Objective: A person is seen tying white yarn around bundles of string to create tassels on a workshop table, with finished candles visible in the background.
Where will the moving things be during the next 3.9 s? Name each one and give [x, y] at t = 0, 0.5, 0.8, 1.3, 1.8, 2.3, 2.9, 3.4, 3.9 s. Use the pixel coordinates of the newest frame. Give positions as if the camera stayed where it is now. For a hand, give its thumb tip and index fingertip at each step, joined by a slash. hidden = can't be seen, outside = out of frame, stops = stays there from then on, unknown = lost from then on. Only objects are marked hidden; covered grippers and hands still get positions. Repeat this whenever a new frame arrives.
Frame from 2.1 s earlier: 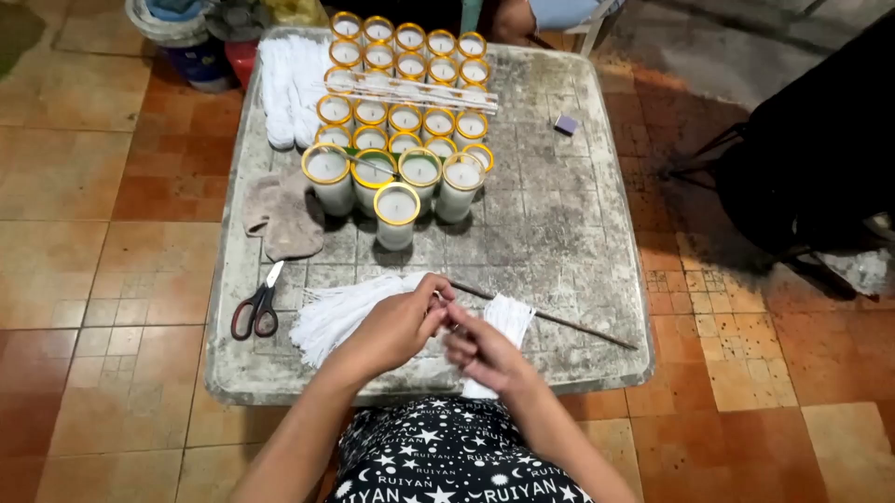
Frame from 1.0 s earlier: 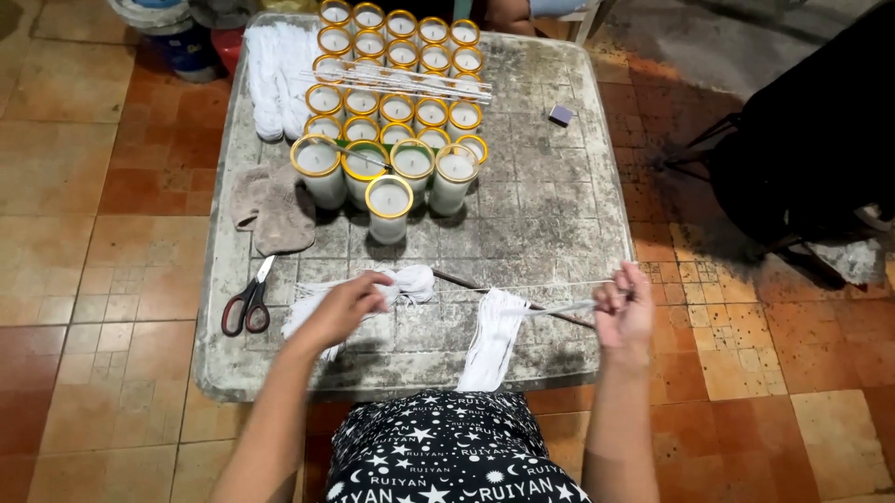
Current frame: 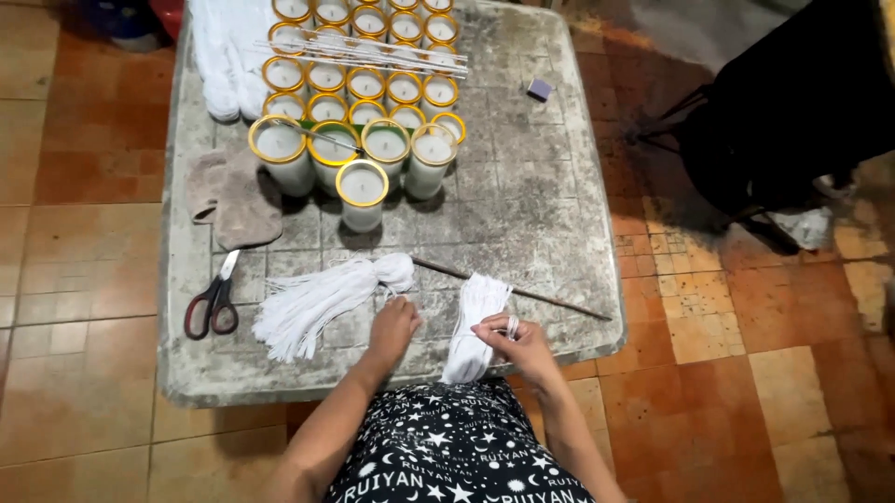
small bunch of white wick strings: [512, 328] [470, 304] [464, 308] [460, 306] [458, 303] [568, 258] [534, 276] [516, 264] [424, 227]
left hand: [421, 322]/[414, 318] [454, 307]/[453, 299] [446, 323]/[451, 316] [441, 325]/[449, 311] [436, 324]/[441, 305] [377, 300]/[380, 284] [355, 253]/[351, 249] [417, 267]/[407, 261] [369, 287]/[385, 294]
right hand: [475, 334]/[477, 332] [460, 304]/[451, 298] [450, 311]/[444, 312] [452, 305]/[438, 301] [452, 295]/[447, 303] [560, 246]/[562, 245] [514, 270]/[518, 271] [476, 266]/[494, 235] [386, 250]/[388, 248]

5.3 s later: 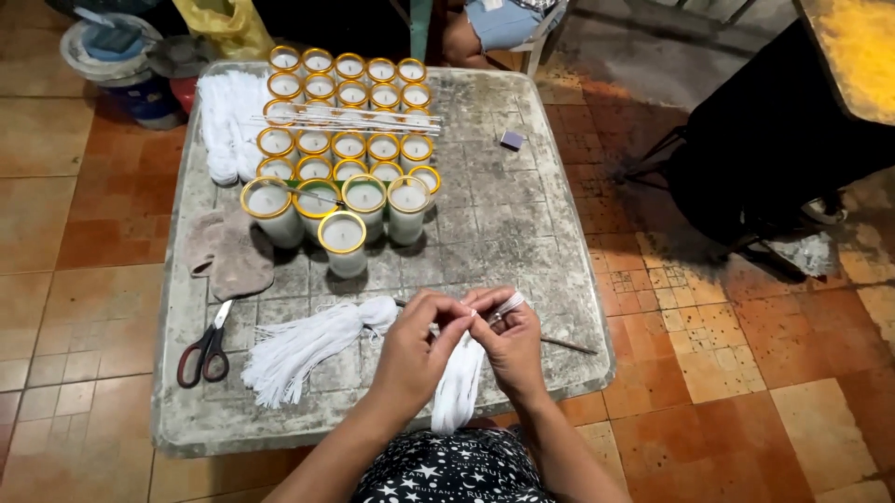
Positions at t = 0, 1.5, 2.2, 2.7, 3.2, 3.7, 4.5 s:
small bunch of white wick strings: [506, 305] [453, 316] [462, 325] [441, 333] [447, 345] [473, 329] [574, 329]
left hand: [468, 321]/[466, 319] [408, 301]/[401, 301] [394, 307]/[379, 301] [424, 334]/[414, 319] [412, 322]/[410, 324] [428, 334]/[430, 332] [511, 327]/[519, 335]
right hand: [464, 316]/[474, 309] [428, 329]/[429, 320] [437, 322]/[430, 336] [435, 330]/[408, 338] [446, 311]/[442, 314] [431, 336]/[440, 305] [544, 328]/[555, 315]

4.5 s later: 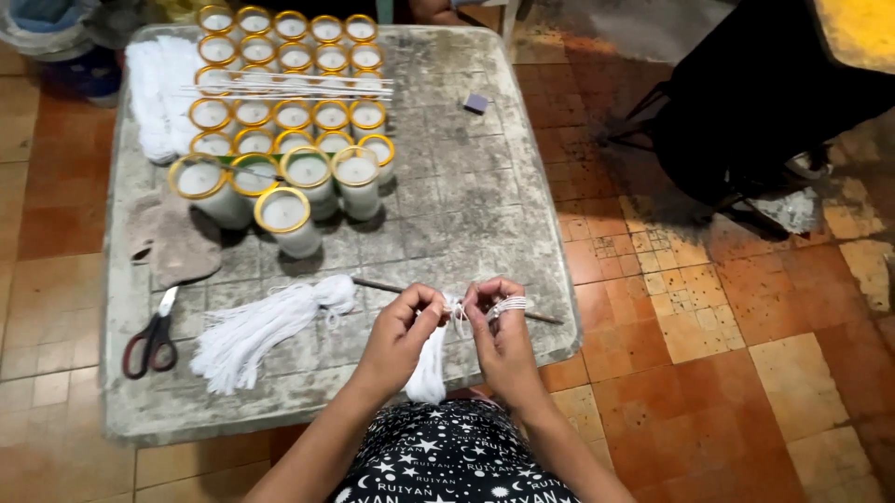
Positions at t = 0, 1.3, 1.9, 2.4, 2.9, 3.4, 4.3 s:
small bunch of white wick strings: [503, 305] [883, 347] [802, 345] [685, 321] [497, 326] [385, 294] [293, 308]
left hand: [437, 305]/[445, 314] [804, 367]/[783, 336] [780, 350]/[782, 342] [644, 320]/[641, 323] [475, 319]/[477, 316] [319, 328]/[321, 330] [264, 320]/[287, 333]
right hand: [474, 305]/[484, 290] [836, 336]/[845, 327] [753, 346]/[746, 323] [651, 319]/[644, 322] [501, 297]/[459, 316] [357, 310]/[359, 289] [297, 285]/[287, 298]

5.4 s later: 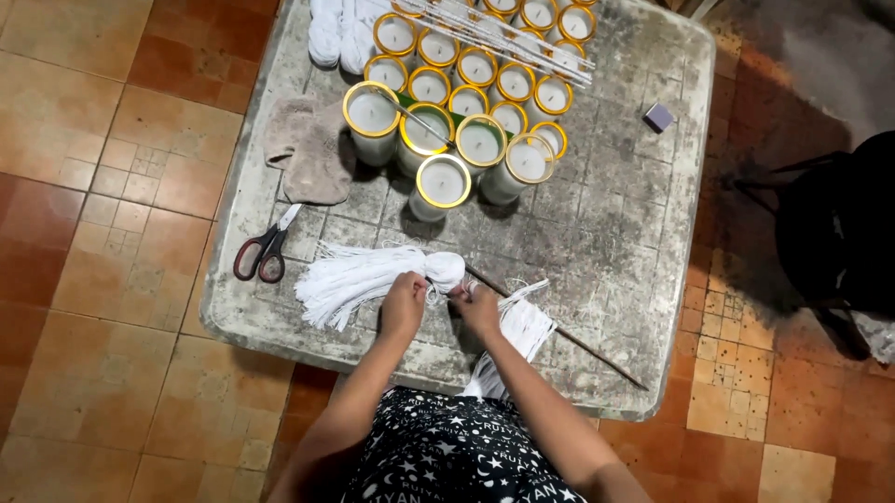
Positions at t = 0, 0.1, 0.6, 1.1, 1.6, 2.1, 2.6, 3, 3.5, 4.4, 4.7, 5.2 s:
small bunch of white wick strings: [482, 293] [484, 295] [484, 302] [483, 298] [483, 299] [511, 301] [804, 416] outside outside outside outside outside
left hand: [423, 291]/[422, 287] [424, 294]/[424, 290] [448, 290]/[443, 289] [443, 297]/[438, 294] [444, 300]/[440, 296] [438, 275]/[444, 281] [743, 399]/[759, 407] outside outside outside outside outside
right hand: [453, 304]/[453, 296] [450, 305]/[450, 297] [451, 300]/[453, 298] [454, 288]/[454, 294] [445, 289]/[447, 297] [483, 315]/[502, 330] [765, 427]/[770, 428] outside outside outside outside outside

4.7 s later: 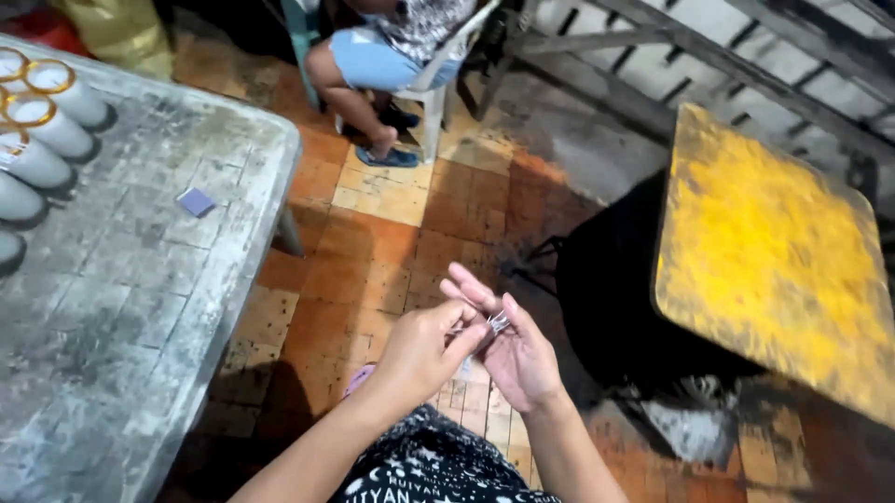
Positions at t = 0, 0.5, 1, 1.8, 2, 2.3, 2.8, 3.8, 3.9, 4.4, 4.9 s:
small bunch of white wick strings: [496, 323] [441, 125] outside outside outside outside outside outside outside outside outside
left hand: [486, 334]/[475, 330] [447, 134]/[444, 138] [368, 2]/[366, 18] outside outside outside outside outside outside outside outside
right hand: [505, 299]/[457, 281] [445, 100]/[410, 100] outside outside outside outside outside outside outside outside outside

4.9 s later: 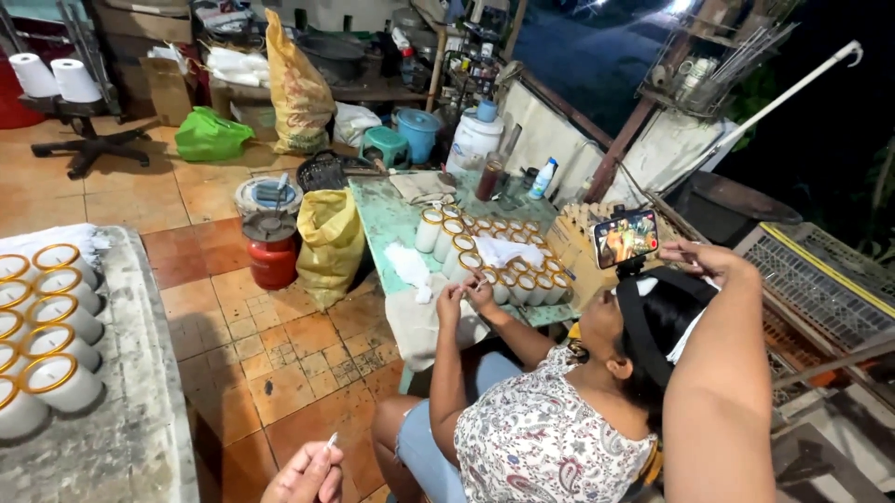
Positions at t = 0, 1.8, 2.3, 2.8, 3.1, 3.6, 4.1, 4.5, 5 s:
small bunch of white wick strings: [699, 310] [652, 240] [548, 285] [346, 372] outside hidden hidden hidden hidden
right hand: [679, 243]/[663, 246] [624, 244]/[625, 240] [633, 217]/[633, 241] [409, 378]/[347, 388] outside unknown

